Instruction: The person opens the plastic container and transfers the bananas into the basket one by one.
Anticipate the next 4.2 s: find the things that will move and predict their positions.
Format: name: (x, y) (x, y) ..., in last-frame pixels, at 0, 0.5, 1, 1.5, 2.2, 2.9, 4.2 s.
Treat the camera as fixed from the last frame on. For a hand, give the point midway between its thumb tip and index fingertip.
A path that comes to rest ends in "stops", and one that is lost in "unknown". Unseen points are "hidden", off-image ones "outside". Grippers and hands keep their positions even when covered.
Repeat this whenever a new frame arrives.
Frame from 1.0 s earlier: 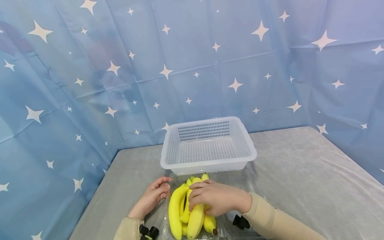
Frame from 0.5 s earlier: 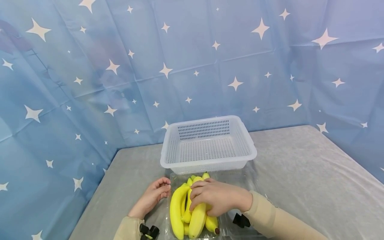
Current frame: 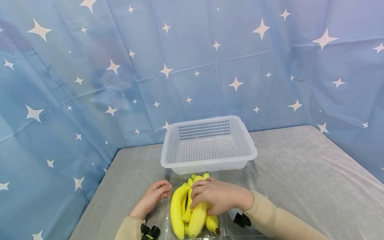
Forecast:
yellow banana with green stem: (199, 207) (200, 206) (200, 205) (200, 205) (200, 205) (200, 202) (202, 199)
left hand: (176, 188) (175, 188) (176, 186) (175, 178) stops

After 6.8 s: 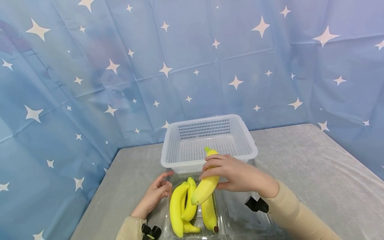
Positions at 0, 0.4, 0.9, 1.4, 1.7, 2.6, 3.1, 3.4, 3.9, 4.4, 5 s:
yellow banana with green stem: (209, 179) (211, 175) (213, 171) (216, 167) (217, 163) (217, 159) (217, 157) (217, 157) (214, 154) (216, 152) (218, 146)
right hand: (213, 185) (215, 180) (217, 176) (219, 171) (221, 167) (221, 164) (221, 162) (220, 161) (218, 158) (220, 156) (222, 150)

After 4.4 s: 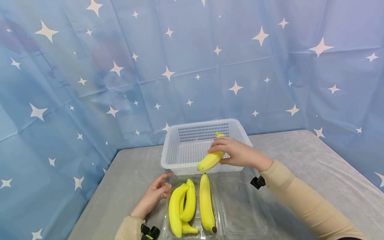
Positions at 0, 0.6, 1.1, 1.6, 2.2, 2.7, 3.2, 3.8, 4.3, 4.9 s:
yellow banana with green stem: (216, 154) (218, 149) (219, 146) (222, 147) (223, 150) (224, 152) (225, 153) (224, 156) stops
right hand: (220, 158) (222, 152) (223, 149) (226, 150) (227, 152) (228, 154) (227, 155) (225, 159) stops

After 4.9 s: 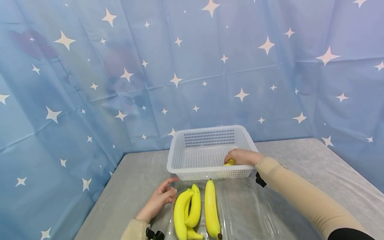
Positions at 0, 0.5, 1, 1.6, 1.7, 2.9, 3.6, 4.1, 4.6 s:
right hand: (232, 167) (231, 168) (230, 158) (221, 162) (219, 169) (213, 208) (211, 215) stops

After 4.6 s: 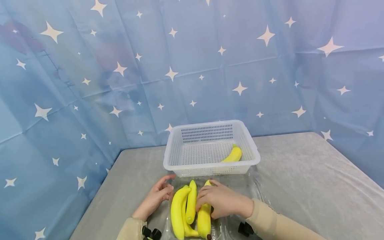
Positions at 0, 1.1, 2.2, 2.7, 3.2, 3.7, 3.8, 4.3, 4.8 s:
yellow banana with brown tip: (205, 209) (204, 209) (199, 204) (198, 203) (197, 202) (198, 201) (198, 201) (200, 197) (202, 193)
right hand: (210, 213) (209, 214) (201, 211) (201, 210) (200, 207) (200, 204) (200, 203) (202, 199) (204, 197)

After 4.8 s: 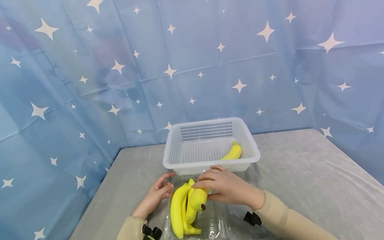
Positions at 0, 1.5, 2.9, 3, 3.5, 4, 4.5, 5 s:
yellow banana with brown tip: (202, 191) (207, 180) (209, 175) (208, 175) (208, 174) (208, 171) (207, 168) (207, 164)
right hand: (204, 195) (208, 184) (211, 179) (212, 179) (210, 177) (210, 174) (209, 172) (210, 168)

